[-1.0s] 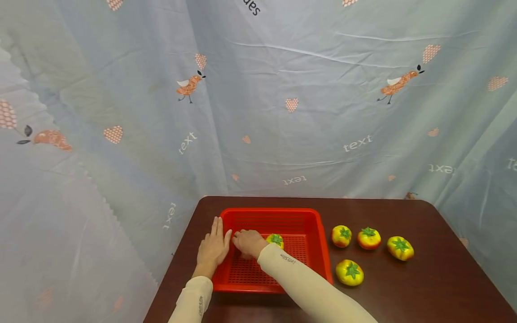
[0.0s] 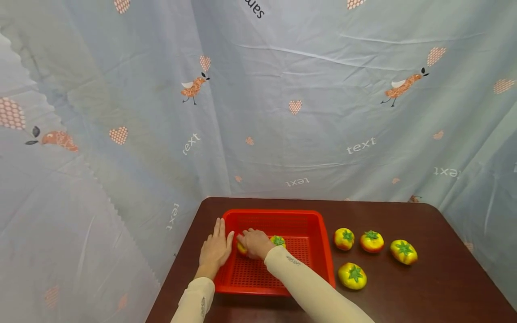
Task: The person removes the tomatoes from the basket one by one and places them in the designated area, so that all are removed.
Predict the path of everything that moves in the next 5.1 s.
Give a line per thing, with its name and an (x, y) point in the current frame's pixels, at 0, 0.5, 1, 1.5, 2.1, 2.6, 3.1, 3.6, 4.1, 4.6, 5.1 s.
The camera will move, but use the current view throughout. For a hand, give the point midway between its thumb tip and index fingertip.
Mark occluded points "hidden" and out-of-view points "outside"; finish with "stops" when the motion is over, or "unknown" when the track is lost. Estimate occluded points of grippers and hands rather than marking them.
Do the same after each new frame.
yellow-red tomato with green top: (245, 246) (246, 236) (268, 217) (292, 208) (336, 211) (354, 219) (368, 241) (377, 262) (378, 270) stops
right hand: (232, 244) (236, 236) (255, 218) (278, 208) (320, 210) (340, 219) (354, 237) (361, 261) (361, 267) stops

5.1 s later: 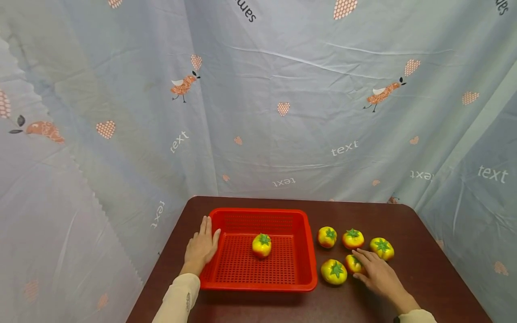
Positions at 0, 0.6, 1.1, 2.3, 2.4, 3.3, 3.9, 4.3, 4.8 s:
right hand: (340, 261) (321, 246) (300, 239) (252, 227) (251, 228) (244, 239) (242, 246) stops

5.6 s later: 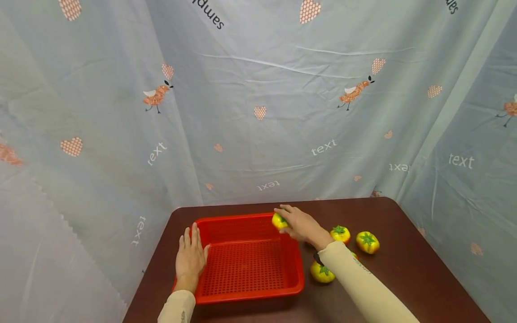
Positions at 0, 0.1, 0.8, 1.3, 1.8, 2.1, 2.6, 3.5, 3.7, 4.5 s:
yellow-red tomato with green top: (280, 221) (285, 219) (331, 225) (363, 238) (378, 256) (378, 263) (378, 267) (378, 268) (377, 268) hidden
right hand: (266, 220) (270, 218) (317, 223) (348, 236) (362, 255) (361, 261) stops

